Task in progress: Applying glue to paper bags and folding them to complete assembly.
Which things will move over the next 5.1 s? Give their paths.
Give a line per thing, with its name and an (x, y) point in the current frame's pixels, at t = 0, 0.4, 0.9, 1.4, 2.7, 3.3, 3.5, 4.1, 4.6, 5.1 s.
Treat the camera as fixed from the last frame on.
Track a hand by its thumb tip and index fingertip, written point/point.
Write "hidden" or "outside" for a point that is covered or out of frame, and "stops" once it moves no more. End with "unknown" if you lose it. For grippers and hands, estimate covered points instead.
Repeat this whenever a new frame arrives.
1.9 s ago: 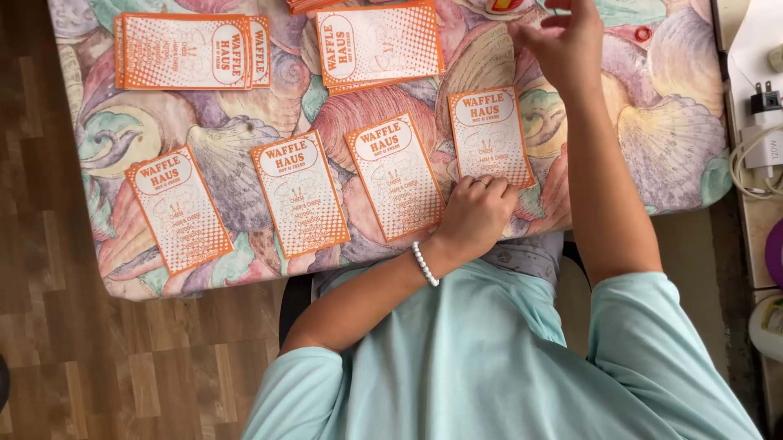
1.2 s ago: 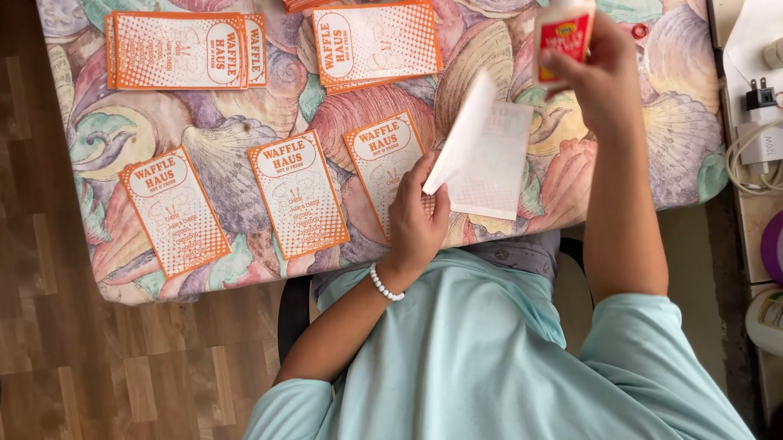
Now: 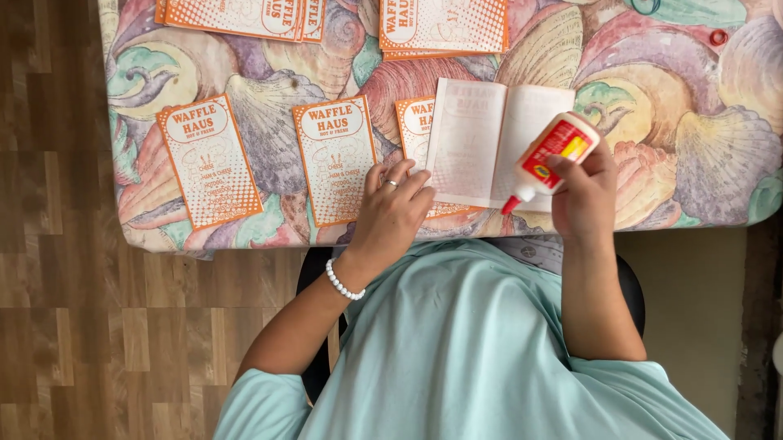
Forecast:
white glue bottle with red label and nozzle: (554, 155) (522, 169) (512, 170) (502, 196) (514, 181) (499, 201) (499, 202) (501, 201) (525, 195) (550, 190)
orange and white Waffle Haus paper bag: (500, 144) (500, 126) (500, 123) (499, 128) (503, 125) stops
left hand: (432, 197)/(430, 195) (473, 210)/(462, 201) (447, 205)/(444, 205) (447, 205)/(442, 201) (447, 200)/(443, 203) stops
right hand: (547, 158)/(568, 127) (523, 173)/(552, 134) (504, 173)/(521, 150) (497, 205)/(534, 178) (511, 184)/(537, 164) (495, 206)/(527, 183) (497, 206)/(529, 185) (500, 206)/(530, 185) (522, 199)/(555, 184) (547, 190)/(581, 178)

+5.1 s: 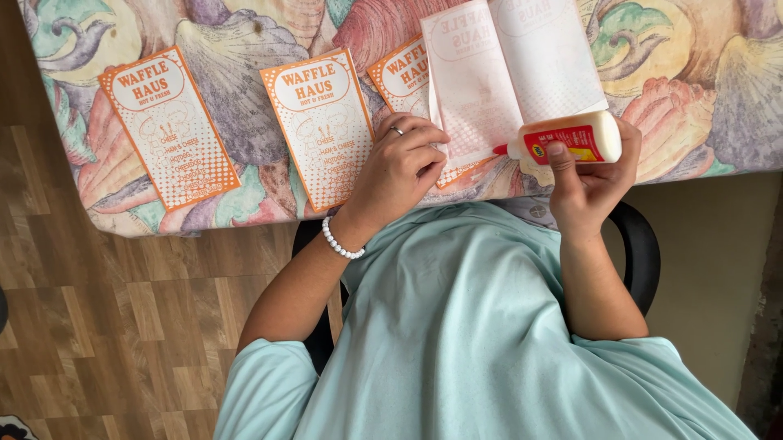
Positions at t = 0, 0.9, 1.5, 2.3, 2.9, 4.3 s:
white glue bottle with red label and nozzle: (565, 141) (627, 127) (666, 116) (705, 111) (748, 113) (728, 104)
left hand: (444, 156)/(439, 164) (444, 153)/(437, 166) (445, 154)/(439, 166) (443, 154)/(437, 167) (410, 138)/(433, 126) (426, 154)/(433, 116)
right hand: (562, 141)/(603, 125) (618, 124)/(659, 114) (661, 110)/(701, 110) (700, 107)/(764, 98) (769, 112)/(751, 94) (759, 108)/(746, 91)

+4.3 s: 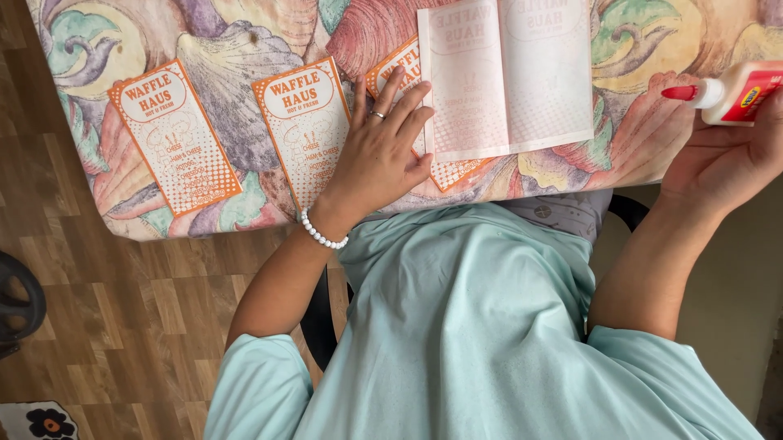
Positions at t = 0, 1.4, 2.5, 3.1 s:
white glue bottle with red label and nozzle: (746, 94) (472, 114) (466, 81) (462, 57)
left hand: (425, 153)/(430, 115) (427, 153)/(422, 95) (430, 158)/(425, 98) (427, 158)/(426, 100)
right hand: (780, 98)/(766, 80) (456, 125)/(483, 89) (448, 95)/(475, 56) (445, 68)/(474, 27)

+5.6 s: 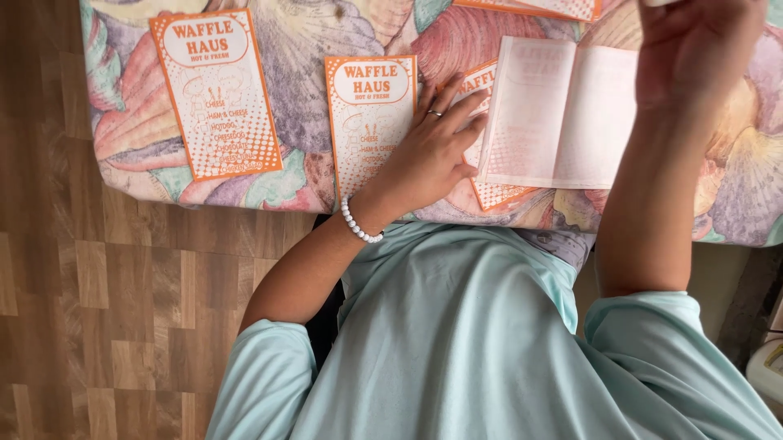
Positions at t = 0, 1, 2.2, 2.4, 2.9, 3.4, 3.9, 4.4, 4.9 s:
orange and white Waffle Haus paper bag: (565, 114) (567, 119) (582, 141) (579, 142) (575, 137) (573, 136) (574, 135) (574, 136) (654, 162)
left hand: (475, 171)/(485, 122) (574, 85)/(647, 27) (547, 77)/(569, 92) (534, 81)/(559, 95) (576, 201)/(590, 199) (585, 203)/(591, 202) (585, 209)/(591, 204) (591, 208)/(595, 206) (655, 218)/(675, 198)

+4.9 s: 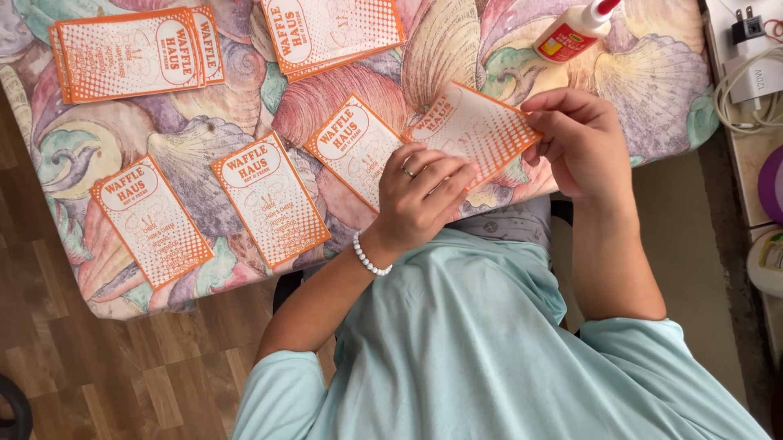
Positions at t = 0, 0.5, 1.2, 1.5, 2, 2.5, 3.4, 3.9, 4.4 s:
orange and white Waffle Haus paper bag: (472, 137) (467, 182) (457, 186) (444, 183) (448, 183) (459, 170) (471, 152) stops
left hand: (477, 185)/(479, 163) (442, 178)/(442, 171) (430, 175)/(429, 172) (440, 173)/(442, 170) (423, 164)/(421, 165) (443, 156)/(443, 157) (410, 167)/(404, 152) (423, 173)/(419, 139) (424, 174)/(418, 138)
right hand: (537, 115)/(531, 109) (494, 171)/(600, 33) (481, 161)/(580, 44) (446, 177)/(518, 79) (507, 148)/(592, 22) (487, 146)/(493, 140) (436, 179)/(440, 162) (433, 152)/(432, 137) (456, 149)/(452, 131)

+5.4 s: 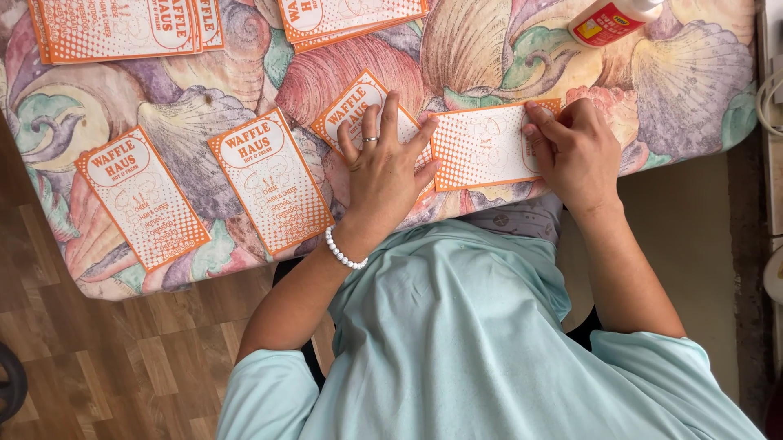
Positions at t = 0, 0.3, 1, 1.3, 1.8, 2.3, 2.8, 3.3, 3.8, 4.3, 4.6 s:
orange and white Waffle Haus paper bag: (497, 145) (495, 144) (494, 146) (493, 145) (496, 145) (492, 145) (492, 145) (495, 145) (505, 137) (514, 147) (517, 159)
left hand: (438, 160)/(432, 122) (438, 161)/(432, 122) (438, 161)/(435, 118) (439, 164)/(435, 118) (439, 164)/(435, 117) (440, 164)/(436, 115) (439, 163)/(433, 118) (439, 163)/(435, 117) (442, 145)/(452, 97) (457, 155)/(459, 114) (447, 140)/(462, 132)
right hand: (529, 126)/(529, 108) (547, 121)/(548, 102) (468, 147)/(464, 108) (501, 140)/(497, 107) (526, 132)/(521, 102) (493, 143)/(491, 98) (494, 138)/(487, 109) (560, 125)/(554, 102) (570, 130)/(578, 95) (554, 153)/(589, 101) (563, 147)/(595, 100)

